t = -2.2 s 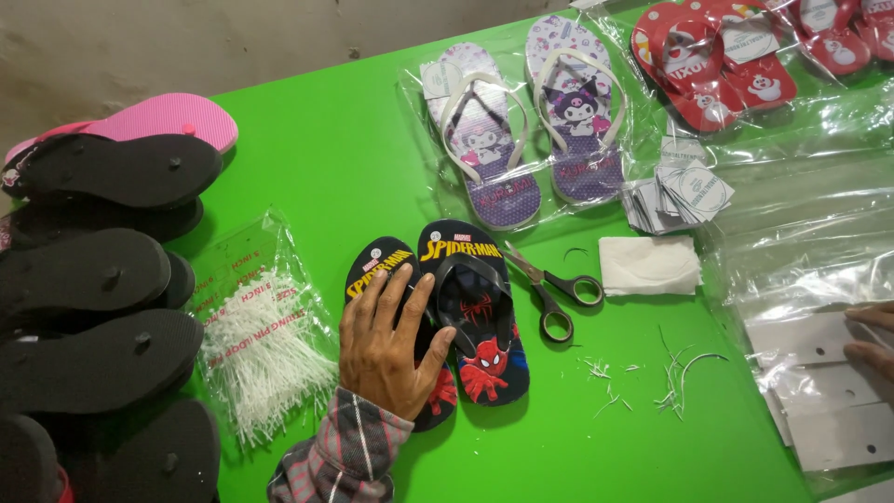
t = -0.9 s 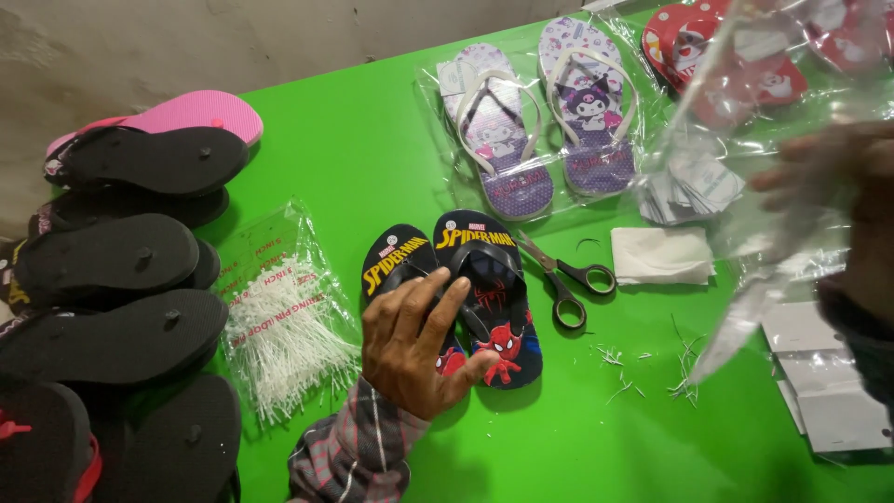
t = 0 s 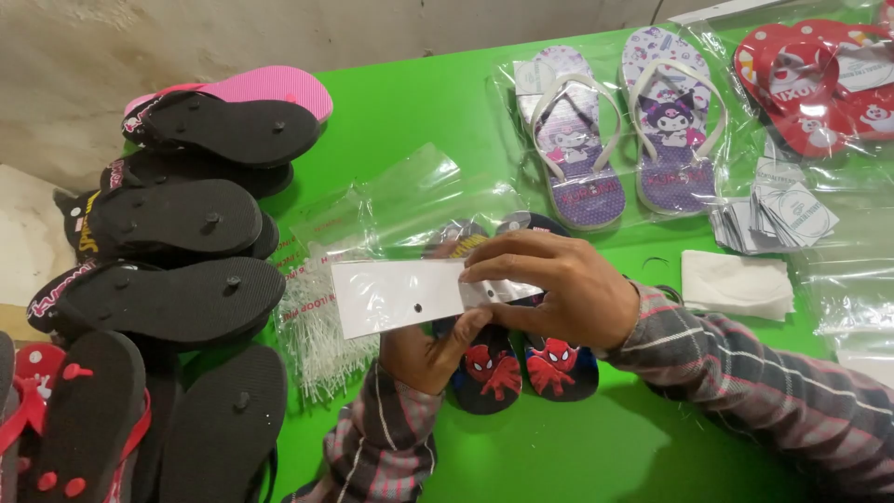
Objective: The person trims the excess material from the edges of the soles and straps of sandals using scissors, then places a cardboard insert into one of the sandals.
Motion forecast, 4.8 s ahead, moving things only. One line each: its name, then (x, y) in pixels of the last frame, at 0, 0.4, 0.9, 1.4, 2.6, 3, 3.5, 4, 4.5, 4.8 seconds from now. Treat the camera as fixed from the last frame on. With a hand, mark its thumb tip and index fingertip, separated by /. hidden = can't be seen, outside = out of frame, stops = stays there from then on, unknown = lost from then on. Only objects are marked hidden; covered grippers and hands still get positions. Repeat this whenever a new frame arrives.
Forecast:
clear plastic bag with white header: (419, 238) (425, 247) (435, 247) (501, 112) (551, 100) (552, 100) (539, 70) (490, 106) (525, 159) (505, 150)
left hand: (481, 311)/(456, 253) (486, 319)/(468, 272) (498, 314)/(482, 269) (571, 196)/(517, 157) (585, 220)/(533, 167) (582, 222)/(532, 159) (461, 152)/(464, 111) (494, 165)/(507, 128) (643, 243)/(630, 267) (612, 213)/(605, 216)
right hand: (481, 310)/(466, 279) (488, 313)/(475, 275) (502, 319)/(479, 272) (545, 219)/(529, 169) (596, 203)/(580, 178) (600, 190)/(578, 160) (586, 140)/(631, 127) (505, 192)/(519, 191) (413, 170)/(419, 78) (416, 180)/(404, 105)

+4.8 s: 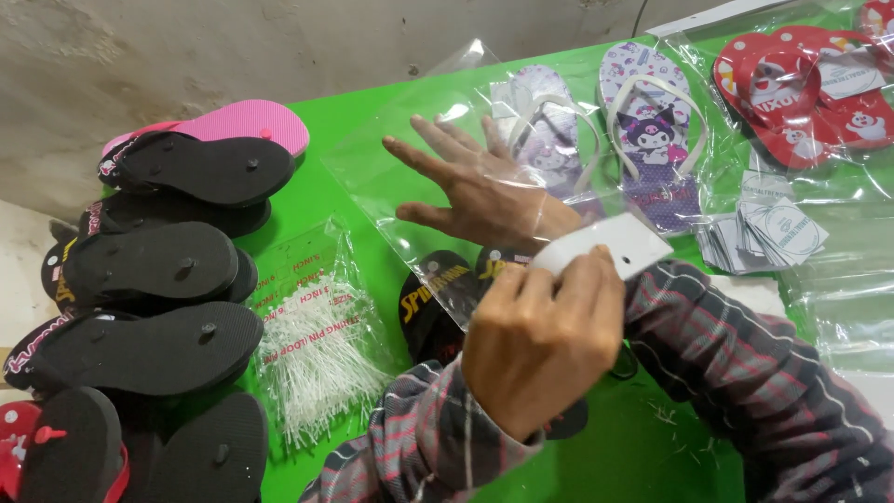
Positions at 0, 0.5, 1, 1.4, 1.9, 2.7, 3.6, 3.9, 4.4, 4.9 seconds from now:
clear plastic bag with white header: (489, 189) (398, 153) (416, 151) (411, 145) (410, 144) (402, 169) (415, 174) stops
black Spider-Man flip-flop: (444, 333) (444, 333) (449, 371) (514, 336) (594, 211) (475, 377) (480, 366) stops
black Spider-Man flip-flop: (514, 286) (514, 286) (521, 351) (613, 460) (581, 315) (559, 369) (565, 352) stops
left hand: (601, 255)/(594, 259) (403, 182)/(431, 154) (409, 182)/(448, 163) (410, 178)/(445, 158) (449, 194)/(474, 171) (431, 204)/(438, 207) (292, 257)/(308, 230) (348, 251)/(358, 224) (378, 242)/(384, 213) (444, 247)/(434, 216)
right hand: (401, 218)/(385, 142) (513, 315)/(482, 303) (501, 342)/(472, 340) (596, 391)/(576, 365) (593, 281)/(597, 260) (500, 370)/(509, 372) (390, 370)/(397, 357) (400, 345)/(375, 343) (404, 352)/(360, 334) (483, 329)/(476, 327)

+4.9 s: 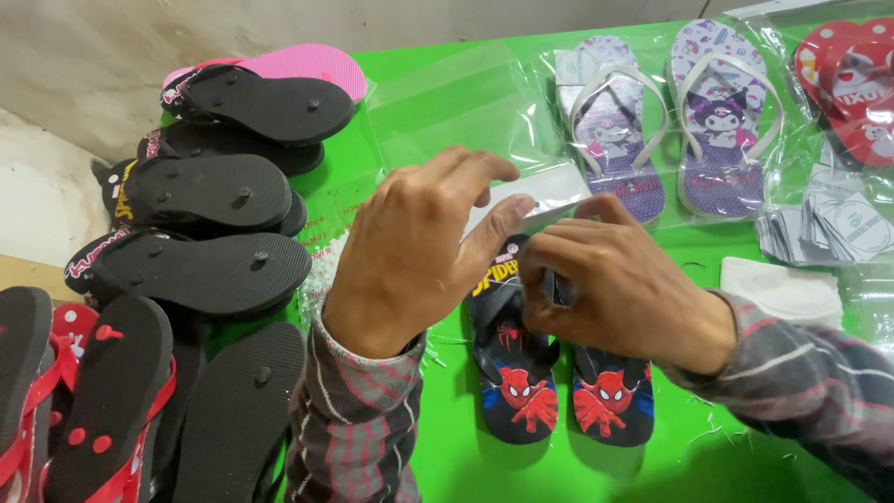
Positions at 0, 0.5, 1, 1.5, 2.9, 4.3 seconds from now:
thin white plastic loop pin: hidden hidden (634, 284) (618, 297) (578, 324) (576, 313)
left hand: (530, 204)/(517, 174) (617, 246)/(599, 254) (612, 290)/(585, 294) (582, 298)/(570, 296) (545, 317)/(537, 323) (572, 323)/(570, 314)
right hand: (540, 299)/(537, 295) (709, 272)/(714, 260) (668, 318)/(661, 286) (664, 328)/(684, 332) (617, 334)/(610, 328) (598, 310)/(597, 312)

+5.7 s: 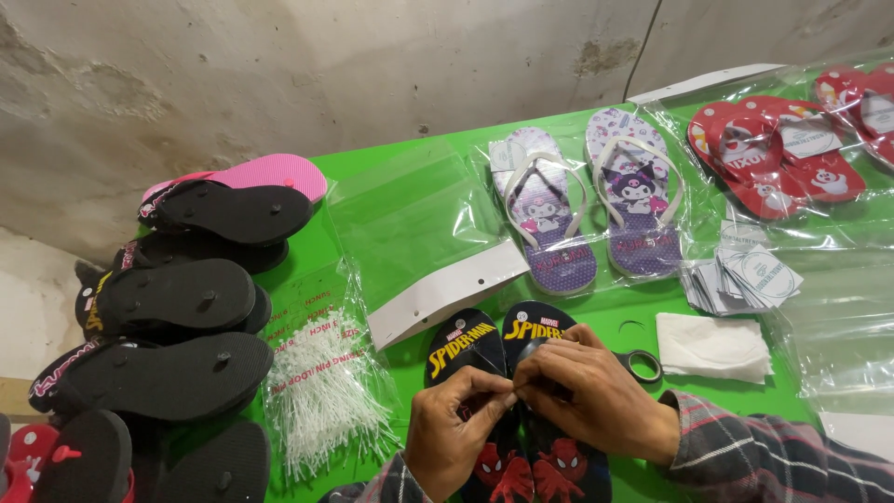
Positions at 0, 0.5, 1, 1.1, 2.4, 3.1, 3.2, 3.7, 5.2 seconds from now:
clear plastic bag with white header: (419, 238) (419, 238) (419, 238) (419, 238) (414, 235) (402, 257) (399, 260) (411, 247) (429, 264)
black Spider-Man flip-flop: (478, 409) (478, 409) (478, 409) (478, 409) (478, 411) (565, 320) (560, 322) (562, 300) (532, 303)
black Spider-Man flip-flop: (555, 402) (555, 402) (555, 402) (555, 402) (566, 433) (572, 430) (570, 433) (566, 389) (501, 386)
thin white plastic loop pin: (511, 387) (508, 384) (506, 382) (505, 384) (523, 446) (567, 348) (562, 351) (551, 329) hidden
left hand: (515, 396)/(510, 390) (509, 393)/(507, 390) (513, 398)/(507, 398) (512, 399)/(507, 400) (417, 310)/(418, 296) (441, 303)/(438, 296) (439, 302)/(435, 298) (456, 309)/(450, 304) (481, 319)/(476, 331)
right hand: (521, 388)/(523, 389) (520, 386)/(524, 389) (516, 393)/(524, 395) (516, 390)/(519, 393) (543, 416)/(523, 404) (579, 380)/(569, 368) (577, 381)/(568, 370) (578, 342)/(567, 326) (536, 401)/(536, 329)

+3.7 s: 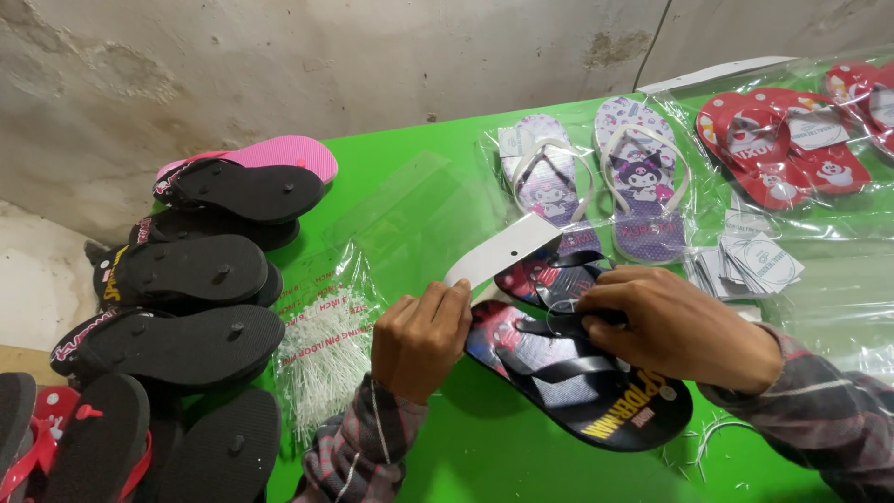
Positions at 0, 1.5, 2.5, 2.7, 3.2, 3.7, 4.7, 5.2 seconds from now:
clear plastic bag with white header: (426, 231) (445, 248) (442, 254) (448, 252) (455, 255) (452, 254) (508, 285) (504, 289)
black Spider-Man flip-flop: (576, 286) (545, 289) (534, 276) (542, 278) (543, 280) (537, 283) (498, 243) (494, 246)
black Spider-Man flip-flop: (577, 374) (512, 371) (501, 354) (500, 356) (503, 358) (495, 357) (447, 304) (438, 305)
left hand: (469, 294)/(463, 288) (494, 303)/(489, 316) (505, 303)/(502, 316) (503, 303)/(501, 317) (518, 317)/(514, 327) (507, 310)/(507, 306) (596, 347)/(578, 376) (573, 351)/(567, 366)
right hand: (589, 329)/(578, 314) (545, 386)/(547, 316) (538, 360)/(536, 330) (530, 370)/(528, 338) (533, 373)/(535, 345) (528, 379)/(520, 349) (479, 330)/(473, 280) (502, 336)/(488, 284)

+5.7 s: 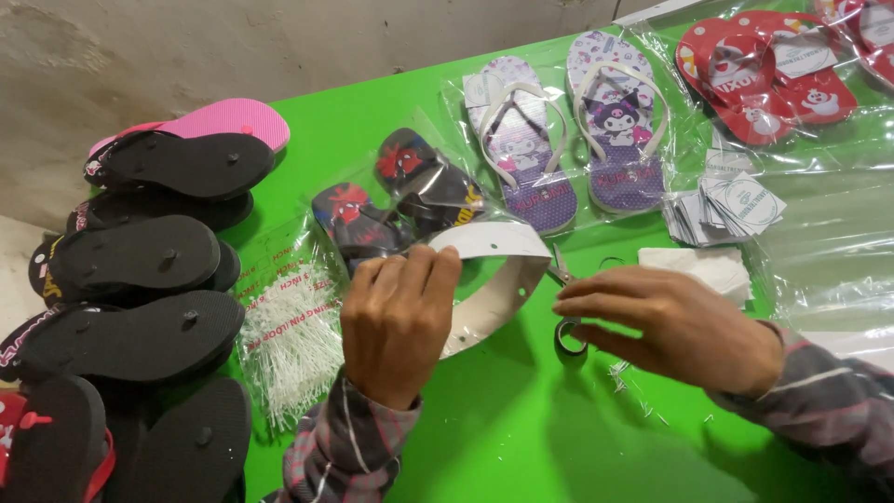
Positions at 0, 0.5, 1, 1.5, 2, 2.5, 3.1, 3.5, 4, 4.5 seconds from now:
small printed paper label: (751, 204) (751, 204) (751, 204) (751, 204) (751, 204) (751, 204) (751, 204) (752, 211) (805, 192) (715, 198)
left hand: (454, 257)/(451, 257) (492, 273)/(491, 287) (495, 280)/(490, 295) (497, 284)/(492, 298) (494, 282)/(487, 295) (498, 284)/(488, 297) (500, 285)/(490, 294) (499, 283)/(489, 295) (502, 287)/(486, 289) (501, 284)/(483, 291)
right hand: (580, 337)/(557, 310) (746, 249)/(723, 186) (761, 241)/(726, 205) (772, 244)/(729, 207) (764, 240)/(731, 214) (768, 247)/(732, 215) (771, 242)/(731, 213) (776, 233)/(732, 208) (783, 191)/(783, 186) (754, 203)/(752, 189)

